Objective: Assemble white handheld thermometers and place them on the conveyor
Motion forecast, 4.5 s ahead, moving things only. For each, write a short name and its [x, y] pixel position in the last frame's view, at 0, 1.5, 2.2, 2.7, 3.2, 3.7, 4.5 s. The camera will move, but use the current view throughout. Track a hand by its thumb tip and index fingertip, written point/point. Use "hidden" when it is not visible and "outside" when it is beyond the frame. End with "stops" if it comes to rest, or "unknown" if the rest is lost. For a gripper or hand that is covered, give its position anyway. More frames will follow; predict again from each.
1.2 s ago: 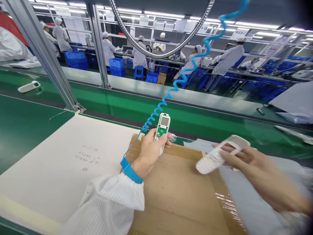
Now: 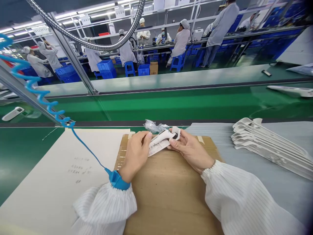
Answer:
white thermometer body with circuit board: [159, 138] [164, 135] [166, 130] [164, 137] [174, 139] [167, 137] [164, 134]
white thermometer front cover: [164, 143] [168, 139] [168, 138] [166, 139] [176, 141] [182, 126] [169, 139]
left hand: [151, 134]/[155, 137] [142, 145]/[141, 146] [149, 136]/[147, 138] unknown
right hand: [170, 138]/[168, 131] [176, 132]/[175, 127] [176, 131]/[174, 126] [182, 122]/[182, 126] [200, 124]/[182, 126] [197, 119]/[192, 118] [173, 135]/[168, 130]

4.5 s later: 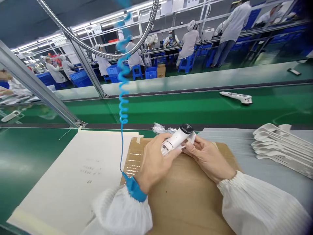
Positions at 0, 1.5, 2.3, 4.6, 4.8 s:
white thermometer body with circuit board: [175, 140] [176, 149] [185, 143] [69, 118] [69, 118]
white thermometer front cover: [180, 145] [177, 152] [185, 142] [69, 117] [69, 117]
left hand: [181, 150]/[175, 138] [188, 150]/[180, 136] [168, 137]/[173, 155] [164, 145]/[170, 148] [153, 120]/[156, 119]
right hand: [185, 141]/[178, 135] [183, 139]/[176, 137] [198, 132]/[182, 134] [184, 140]/[181, 135] [187, 139]/[182, 135]

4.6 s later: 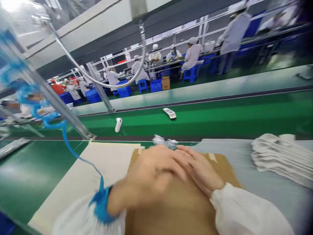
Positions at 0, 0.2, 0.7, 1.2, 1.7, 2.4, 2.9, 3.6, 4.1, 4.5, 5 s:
white thermometer body with circuit board: [170, 114] [170, 114] [169, 113] [167, 145] [159, 158] [145, 147] [150, 148] [150, 151] [153, 150] [167, 150] [170, 152]
white thermometer front cover: hidden hidden hidden hidden hidden hidden hidden [227, 160] [154, 154] [165, 154] [166, 154]
left hand: [159, 155]/[164, 157] [153, 132]/[156, 131] [169, 117]/[167, 115] [168, 145]/[159, 134] [173, 159]/[171, 153] [158, 147]/[155, 138] [161, 147]/[159, 137] [165, 147]/[164, 144] [170, 151]/[167, 150] [172, 155]/[172, 146] [175, 155]/[180, 149]
right hand: [178, 150]/[177, 146] [180, 149]/[178, 146] [181, 149]/[178, 146] [186, 143]/[183, 142] [178, 151]/[179, 146] [183, 142]/[185, 146] [217, 149]/[217, 145] [231, 150]/[242, 152] [173, 153]/[174, 142] [175, 154]/[176, 143] [186, 142]/[177, 143]

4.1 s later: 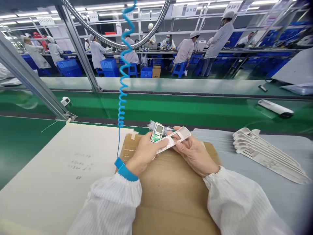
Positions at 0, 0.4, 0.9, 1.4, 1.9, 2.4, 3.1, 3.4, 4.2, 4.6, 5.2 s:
white thermometer body with circuit board: [156, 136] [184, 135] [194, 137] [196, 146] [189, 144] [203, 137] [152, 119] [131, 106] [63, 105] stops
white thermometer front cover: hidden [198, 139] [209, 138] [204, 149] [187, 147] [208, 137] [151, 118] [131, 106] [63, 104] stops
left hand: [170, 137]/[164, 137] [172, 141]/[172, 132] [176, 141]/[180, 135] [182, 155]/[172, 146] [185, 145]/[180, 139] [172, 140]/[169, 140] [146, 125]/[143, 121] [129, 112]/[129, 112] [152, 137]/[155, 133] [147, 135]/[150, 132] [146, 134]/[150, 132]
right hand: [176, 139]/[174, 128] [177, 140]/[175, 130] [193, 129]/[178, 130] [197, 126]/[189, 135] [176, 139]/[173, 140] [195, 126]/[185, 129] [184, 131]/[178, 129] [182, 133]/[178, 130] [179, 135]/[179, 132] [176, 142]/[178, 132] [177, 142]/[179, 133]

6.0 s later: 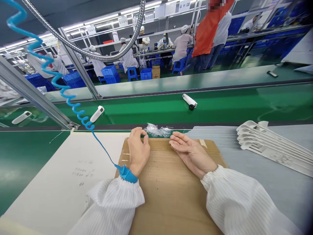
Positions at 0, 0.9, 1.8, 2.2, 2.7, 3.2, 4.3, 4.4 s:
white thermometer body with circuit board: [190, 101] [170, 108] [160, 135] [139, 129] [148, 131] [149, 134] [163, 134] [169, 137]
left hand: [144, 137]/[147, 135] [146, 135]/[149, 132] [160, 138]/[164, 135] [148, 131]/[144, 127] [164, 139]/[160, 130] [157, 130]/[159, 130] [165, 139]/[166, 133] [169, 143]/[169, 137]
right hand: [171, 142]/[175, 134] [171, 111]/[173, 111] [171, 129]/[171, 134] [174, 129]/[173, 128] unknown

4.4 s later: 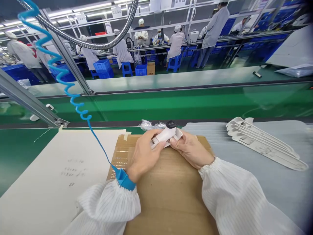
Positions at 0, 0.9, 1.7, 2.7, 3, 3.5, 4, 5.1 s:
white thermometer body with circuit board: [163, 134] [164, 134] [175, 145] [159, 142] [170, 137] [164, 137] [127, 119] [110, 107]
white thermometer front cover: [167, 140] [165, 139] [175, 148] [159, 145] [170, 137] [163, 136] [127, 118] [110, 106]
clump of clear plastic film: [151, 125] [151, 125] [151, 125] [151, 125] [151, 125] [151, 125] [151, 125] [156, 113]
left hand: [163, 140]/[164, 133] [166, 141]/[165, 134] [184, 156]/[175, 141] [175, 145]/[171, 132] [160, 135]/[160, 140] [157, 131]/[158, 144] [128, 122]/[128, 119] [144, 112]/[144, 113]
right hand: [170, 138]/[164, 130] [174, 134]/[166, 127] [189, 123]/[181, 132] [170, 130]/[164, 132] [184, 123]/[175, 124] [184, 122]/[168, 124] [170, 131]/[166, 128] [169, 133]/[169, 130]

